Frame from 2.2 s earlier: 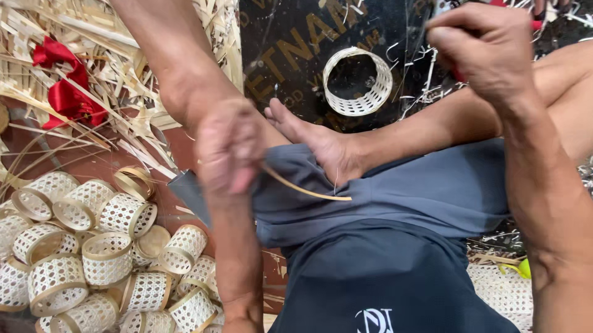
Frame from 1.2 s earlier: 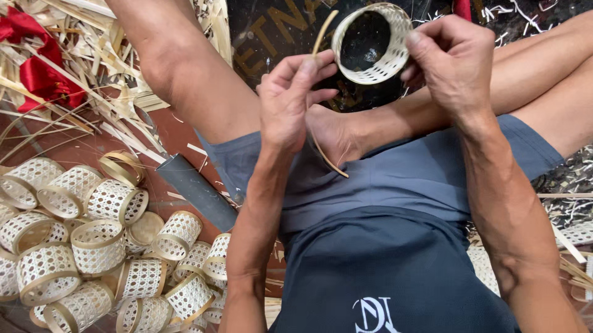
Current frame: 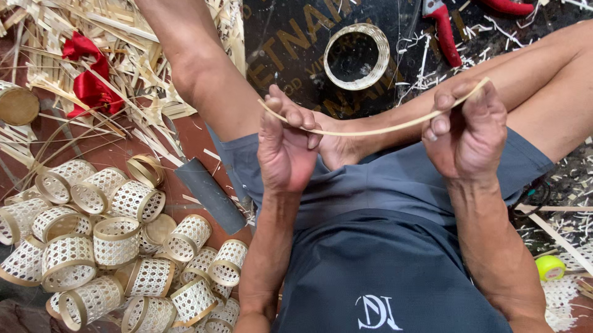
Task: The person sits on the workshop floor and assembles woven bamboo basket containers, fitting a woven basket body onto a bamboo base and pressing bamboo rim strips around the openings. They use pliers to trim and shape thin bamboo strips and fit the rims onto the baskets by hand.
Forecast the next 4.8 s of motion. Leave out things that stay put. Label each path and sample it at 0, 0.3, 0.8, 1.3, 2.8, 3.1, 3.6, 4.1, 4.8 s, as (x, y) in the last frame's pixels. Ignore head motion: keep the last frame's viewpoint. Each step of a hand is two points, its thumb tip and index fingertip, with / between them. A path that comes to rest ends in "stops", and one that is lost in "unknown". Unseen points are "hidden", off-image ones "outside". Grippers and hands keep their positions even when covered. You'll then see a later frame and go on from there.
woven bamboo basket body: (357, 56) (357, 56) (357, 56) (357, 56) (364, 54) (363, 59) (355, 63) (325, 108) (317, 128)
thin bamboo rim strip: (375, 131) (385, 154) (403, 146) (355, 40) (355, 37) (355, 38) (353, 42) (343, 101) (341, 126)
left hand: (266, 119)/(276, 103) (275, 151)/(290, 158) (284, 143)/(303, 147) (346, 120)/(355, 107) (350, 93)/(351, 93) (344, 96)/(347, 99) (350, 111)/(349, 102) (326, 178)/(327, 162) (328, 189)/(329, 179)
right hand: (483, 98)/(461, 100) (496, 142)/(465, 153) (524, 74)/(495, 90) (388, 105)/(389, 93) (387, 101)/(381, 91) (388, 105)/(379, 94) (381, 104)/(373, 93) (367, 165)/(362, 152) (358, 174)/(351, 168)

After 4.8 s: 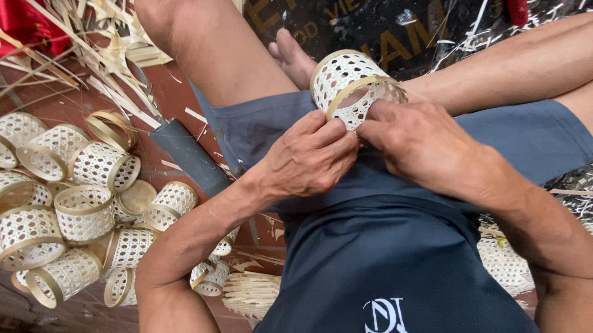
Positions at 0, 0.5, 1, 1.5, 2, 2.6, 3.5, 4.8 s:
woven bamboo basket body: (353, 90) (350, 89) (352, 92) (353, 83) (357, 84) (345, 103) (348, 99) (364, 106)
thin bamboo rim strip: (367, 82) (366, 90) (356, 92) (359, 53) (361, 50) (347, 102) (354, 120) (347, 107)
left hand: (345, 161)/(347, 149) (343, 165)/(346, 152) (337, 160)/(348, 140) (344, 142)/(356, 119) (340, 143)/(357, 121) (329, 159)/(337, 147) (334, 164)/(339, 154) (329, 160)/(320, 150)
right hand: (380, 144)/(373, 136) (383, 147)/(370, 143) (372, 140)/(370, 137) (431, 73)/(422, 54) (402, 107)/(401, 80) (380, 155)/(370, 144) (369, 155)/(368, 146) (386, 148)/(378, 136)

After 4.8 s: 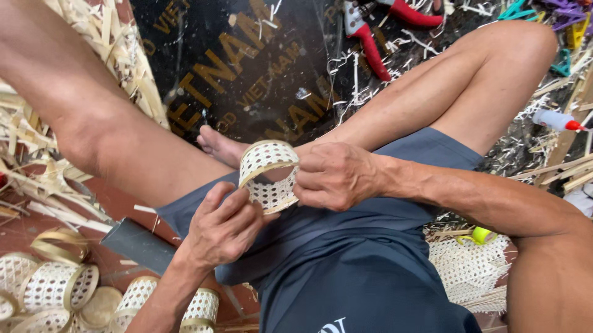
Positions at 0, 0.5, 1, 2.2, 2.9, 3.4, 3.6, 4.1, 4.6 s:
woven bamboo basket body: (270, 175) (274, 164) (275, 166) (274, 167) (275, 167) stops
thin bamboo rim strip: (272, 167) (275, 162) (278, 168) (276, 169) (277, 169) (275, 165) (274, 163) (274, 161) (278, 155)
left hand: (272, 214)/(261, 209) (274, 209)/(274, 198) (274, 210)/(277, 195) (271, 211)/(269, 202) (273, 212)/(273, 200) (267, 213)/(265, 203) (260, 213)/(263, 200) (260, 212)/(265, 201) (254, 209)/(257, 197)
right hand: (314, 192)/(303, 185) (308, 182)/(302, 174) (304, 180)/(305, 177) (315, 186)/(305, 180) (318, 187)/(302, 181) (313, 200)/(284, 187) (313, 200)/(287, 188) (306, 202)/(294, 192) (315, 200)/(300, 193)

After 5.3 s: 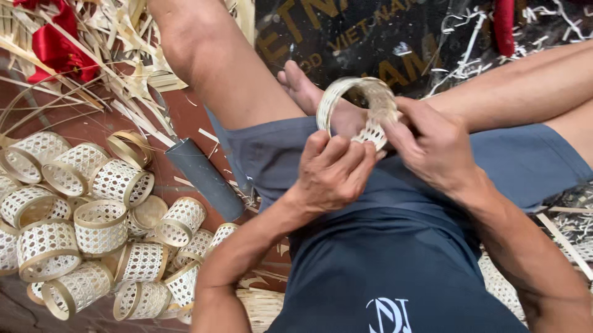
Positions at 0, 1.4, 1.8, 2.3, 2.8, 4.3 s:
woven bamboo basket body: (359, 114) (364, 112) (359, 114) (350, 145) (351, 145) (371, 125)
thin bamboo rim strip: (357, 80) (359, 80) (355, 80) (356, 98) (356, 117) hidden
left hand: (380, 157)/(373, 145) (341, 106)/(340, 79) (335, 89)/(331, 89) (334, 119)/(324, 120) (333, 125)/(335, 102) (355, 151)/(346, 115)
right hand: (393, 115)/(395, 96) (367, 86)/(375, 80) (364, 87)/(376, 87) (349, 120)/(360, 114) (362, 161)/(370, 122) (407, 118)/(394, 100)

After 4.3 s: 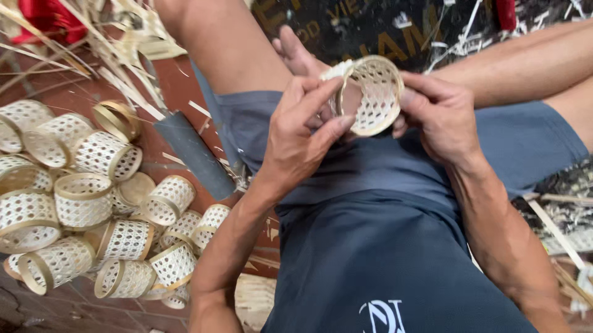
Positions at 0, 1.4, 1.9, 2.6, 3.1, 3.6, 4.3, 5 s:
woven bamboo basket body: (365, 95) (390, 54) (390, 56) (380, 31) (379, 60) (387, 42) (388, 62) (385, 67)
left hand: (348, 118)/(339, 78) (391, 19)/(395, 2) (384, 19)/(391, 8) outside (353, 25)/(363, 22) (367, 20)/outside (377, 48)/(378, 14) (365, 79)/(355, 62)
right hand: (403, 90)/(390, 73) (411, 0)/(406, 15) (406, 7)/(415, 26) outside/(427, 5) (425, 28)/(415, 16) (427, 39)/(438, 1) (430, 34)/(429, 21) (411, 77)/(427, 62)

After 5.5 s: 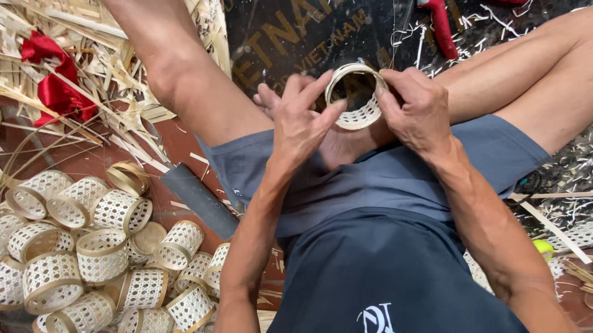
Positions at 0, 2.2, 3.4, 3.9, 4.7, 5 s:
woven bamboo basket body: (356, 96) (355, 95) (353, 89) (352, 89) (350, 88) (355, 75)
left hand: (341, 104)/(332, 75) (314, 106)/(307, 86) (350, 116)/(323, 77) (353, 113)/(322, 77) (362, 110)/(319, 73) (362, 105)/(322, 74)

